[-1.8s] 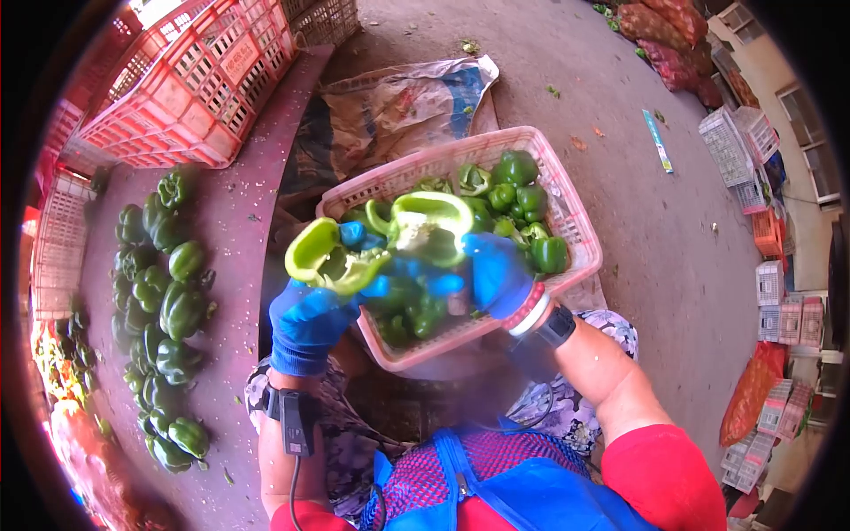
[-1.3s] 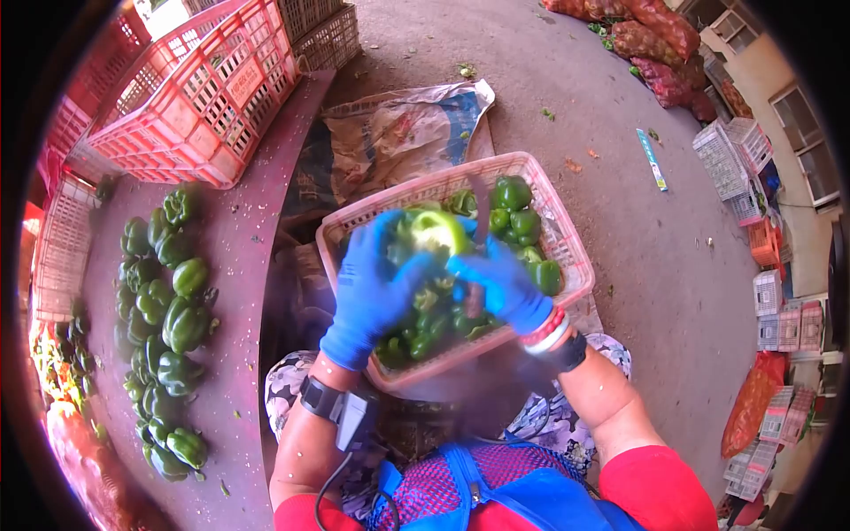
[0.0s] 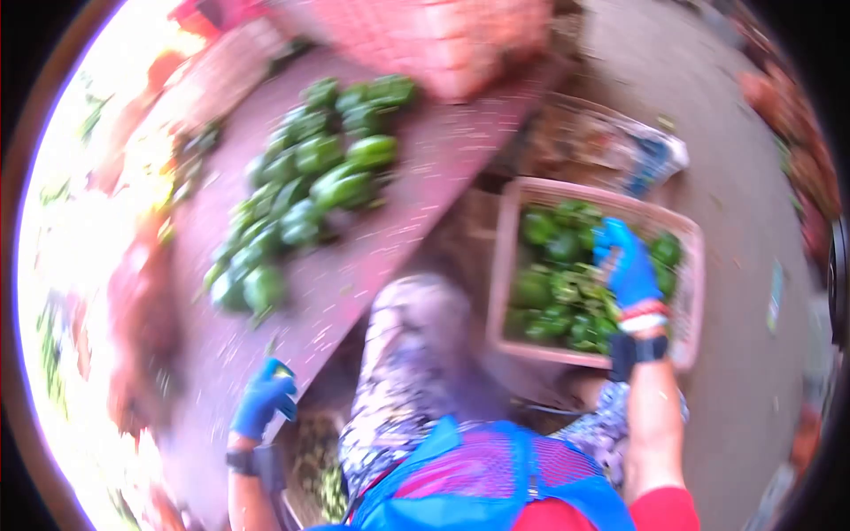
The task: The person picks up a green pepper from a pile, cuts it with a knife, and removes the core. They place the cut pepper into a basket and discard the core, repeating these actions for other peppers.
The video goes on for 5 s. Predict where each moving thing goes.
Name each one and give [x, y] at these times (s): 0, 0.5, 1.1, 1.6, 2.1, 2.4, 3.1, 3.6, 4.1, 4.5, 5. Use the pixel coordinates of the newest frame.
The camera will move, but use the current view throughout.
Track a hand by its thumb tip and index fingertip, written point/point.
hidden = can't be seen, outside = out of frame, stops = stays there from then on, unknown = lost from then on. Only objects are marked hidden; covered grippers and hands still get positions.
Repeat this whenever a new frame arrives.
curved knife with wooden handle: [608, 263] [665, 258] [706, 291] [715, 307] [722, 310] [721, 302] [712, 288] [704, 289] [656, 256] [598, 246] [618, 226]
green bell pepper: [266, 288] [266, 288] [266, 288] [266, 288] [266, 288] [266, 288] [266, 288] [266, 288] [269, 285] [412, 197] [586, 232]
left hand: [290, 382]/[291, 380] [432, 225]/[423, 207] [596, 261]/[598, 239] [587, 237]/[592, 215] [633, 251]/[629, 234] [626, 246]/[628, 232] [591, 245]/[583, 219] [595, 268]/[589, 234] [268, 286]/[259, 279] [421, 210]/[417, 177] [587, 267]/[584, 220]
right hand: [618, 222]/[606, 227] [661, 228]/[648, 231] [702, 280]/[691, 275] [710, 298]/[700, 291] [715, 303]/[705, 295] [716, 295]/[705, 289] [713, 273]/[700, 265] [721, 265]/[707, 250] [667, 229]/[649, 226] [587, 243]/[569, 237] [598, 250]/[610, 221]

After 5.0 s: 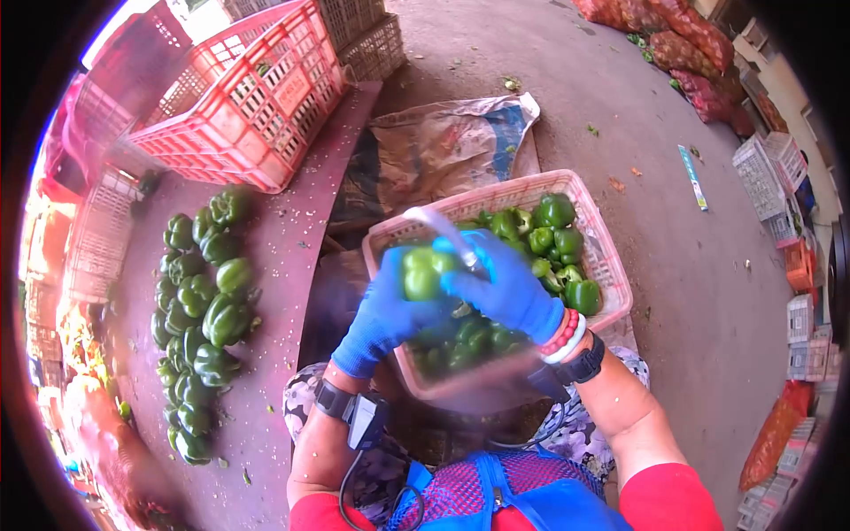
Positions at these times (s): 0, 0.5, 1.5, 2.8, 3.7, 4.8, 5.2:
curved knife with wooden handle: [458, 247] [438, 258] [482, 247] [468, 251] [507, 249] [447, 305] [436, 333]
green bell pepper: [428, 272] [423, 261] [433, 259] [442, 244] [457, 268] [464, 312] hidden
left hand: [446, 305]/[425, 256] [438, 272]/[401, 235] [429, 289]/[429, 226] [442, 256]/[455, 253] [449, 276]/[445, 263] [358, 242]/[370, 233] [225, 367]/[234, 348]
right hand: [446, 285]/[448, 245] [451, 282]/[454, 239] [452, 279]/[447, 251] [444, 276]/[465, 236] [469, 262]/[473, 239] [459, 334]/[467, 298] [439, 376]/[428, 351]

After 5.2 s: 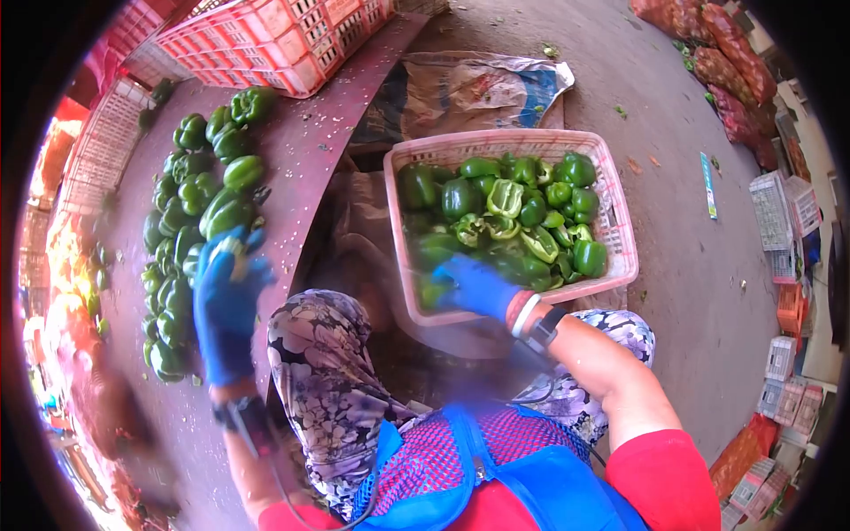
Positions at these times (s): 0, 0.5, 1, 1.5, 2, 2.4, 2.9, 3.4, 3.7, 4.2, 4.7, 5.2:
curved knife with wooden handle: [446, 259] [428, 290] [455, 229] [449, 178] [474, 194] [444, 217] [474, 208] [491, 191] [538, 159] [486, 272] [492, 209] [504, 237]
dark green bell pepper: [205, 267] [205, 267] [200, 255] [414, 216] [417, 199] [427, 192] [364, 172] [437, 220] [458, 204] [402, 189] [455, 191] [470, 232]
left hand: [222, 251]/[236, 233] [304, 514]/[291, 517] [213, 264]/[185, 257] [392, 229]/[372, 171] [405, 210]/[410, 180] [436, 218]/[401, 177] [377, 193]/[366, 163] [430, 257]/[428, 200] [402, 223]/[420, 170] [379, 170]/[400, 157] [448, 189]/[441, 152] [472, 240]/[452, 217]
right hand: [443, 302]/[435, 275] [434, 306]/[439, 291] [442, 263]/[441, 252] [427, 242]/[414, 171] [456, 239]/[464, 155] [453, 228]/[462, 165] [456, 232]/[462, 179] [465, 235]/[438, 199] [527, 204]/[485, 185] [502, 292]/[502, 275] [460, 219]/[452, 200] [475, 258]/[480, 206]

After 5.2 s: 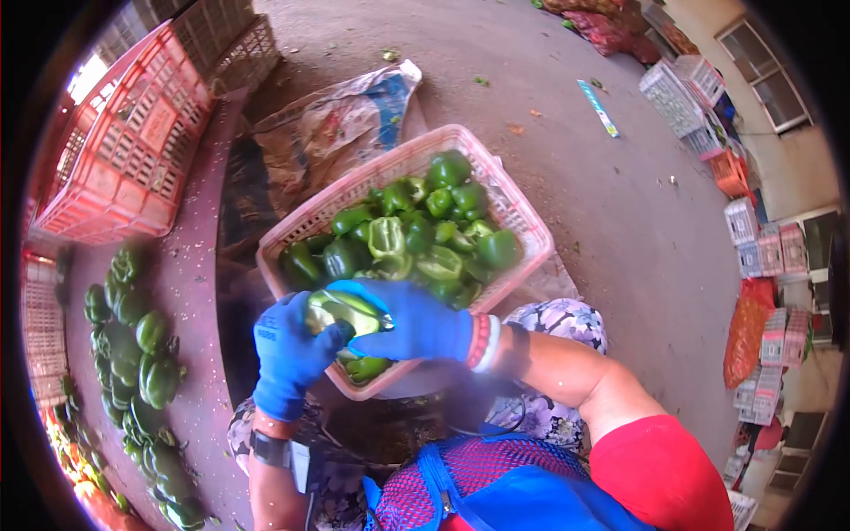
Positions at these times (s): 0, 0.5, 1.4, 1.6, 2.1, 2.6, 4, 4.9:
curved knife with wooden handle: [369, 313] [391, 284] [324, 260] [373, 237] [369, 249] [350, 264] [349, 285] [378, 203]
dark green bell pepper: [343, 316] [345, 306] [332, 286] [341, 266] hidden hidden hidden hidden
large green bell pepper: [159, 380] [159, 380] [159, 380] [159, 380] [159, 380] [159, 380] [234, 288] [314, 288]
left hand: [346, 325]/[321, 308] [299, 295]/[304, 289] [308, 269]/[351, 291] [312, 273]/[336, 293] [231, 422]/[209, 417] [171, 417]/[143, 423] [225, 318]/[211, 273] [233, 349]/[258, 265]
right hand: [350, 351]/[333, 294] [354, 322]/[338, 319] [324, 296]/[326, 275] [347, 247]/[341, 259] [334, 242]/[331, 248] [336, 244]/[322, 259] [349, 296]/[341, 234] [382, 244]/[347, 245]

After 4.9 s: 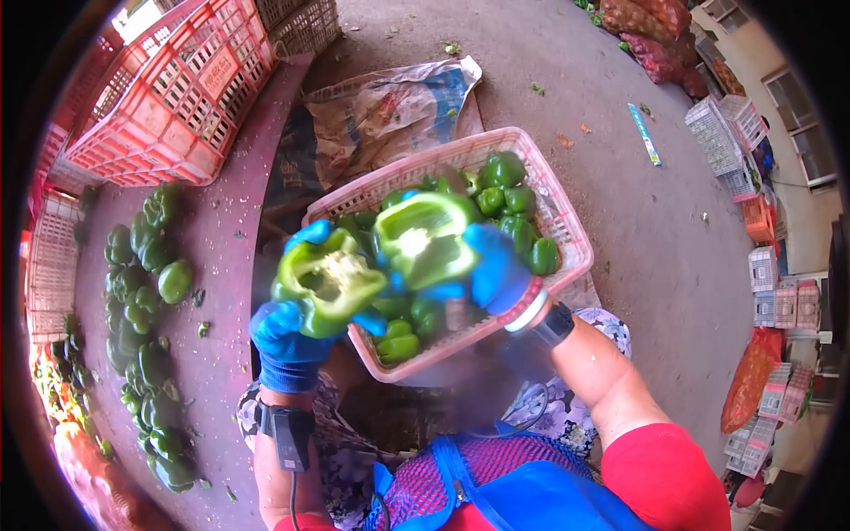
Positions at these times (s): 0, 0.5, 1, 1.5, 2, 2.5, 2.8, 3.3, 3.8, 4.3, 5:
curved knife with wooden handle: [458, 189] [392, 255] [401, 254] [410, 253] [414, 229] [457, 192] [443, 214] [372, 241] [376, 277] [391, 262] [438, 209]
large green bell pepper: [379, 260] [351, 252] [367, 293] [378, 285] [371, 283] hidden hidden hidden hidden hidden hidden
light green bell pepper: [175, 280] [175, 280] [175, 280] [175, 280] [175, 280] [175, 280] [175, 280] [199, 255] [351, 249] [359, 269] [352, 248]
left hand: [292, 309]/[327, 226] [338, 256]/[311, 213] [354, 294]/[336, 276] [390, 289]/[386, 283] [276, 230]/[281, 221] [263, 507]/[261, 517] [179, 342]/[152, 331] [208, 277]/[194, 246] [366, 276]/[347, 241] [381, 302]/[349, 244] [360, 288]/[338, 211]
right hand: [460, 228]/[416, 224] [369, 273]/[357, 228] [390, 329]/[376, 252] [406, 313]/[379, 235] [398, 306]/[379, 252] [432, 209]/[433, 199] [435, 177]/[409, 187] [346, 280]/[335, 235] [388, 284]/[380, 210] [366, 301]/[359, 217] [406, 228]/[407, 225]

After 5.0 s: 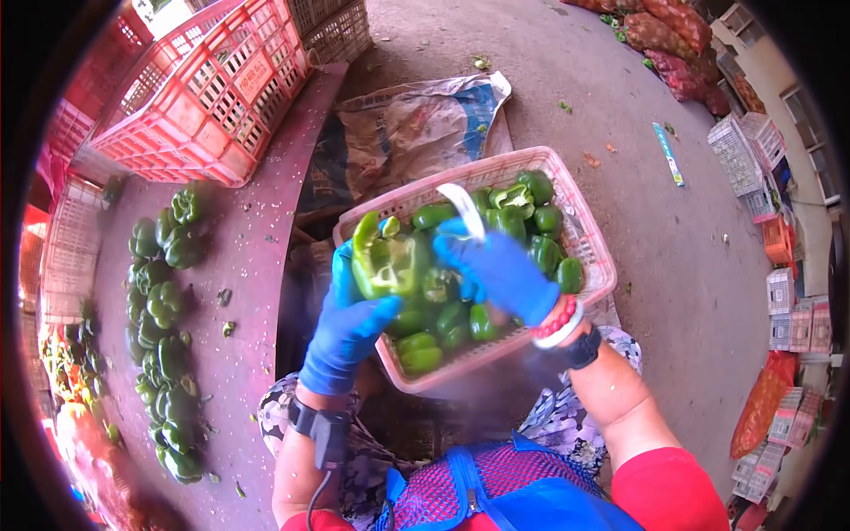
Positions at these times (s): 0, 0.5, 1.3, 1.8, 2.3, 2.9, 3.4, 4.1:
curved knife with wooden handle: [473, 228] [432, 281] [454, 218] [415, 274] [419, 276] [387, 284] [409, 276] [414, 268]
light green bell pepper: [388, 262] [415, 274] [435, 253] hidden hidden hidden hidden hidden
small green bell pepper: [171, 357] [171, 357] [171, 357] [171, 357] [173, 357] [197, 310] [380, 262] [391, 256]
left hand: [397, 302]/[376, 225] [420, 291]/[406, 262] [296, 230]/[304, 235] [202, 437]/[223, 428] [169, 385]/[159, 382] [205, 331]/[178, 307] [401, 287]/[355, 236] [393, 280]/[359, 235]
right hand: [442, 245]/[442, 242] [437, 300]/[433, 259] [452, 255]/[461, 230] [391, 287]/[385, 281] [411, 252]/[385, 261] [370, 306]/[374, 309] [415, 292]/[403, 245] [410, 284]/[406, 231]

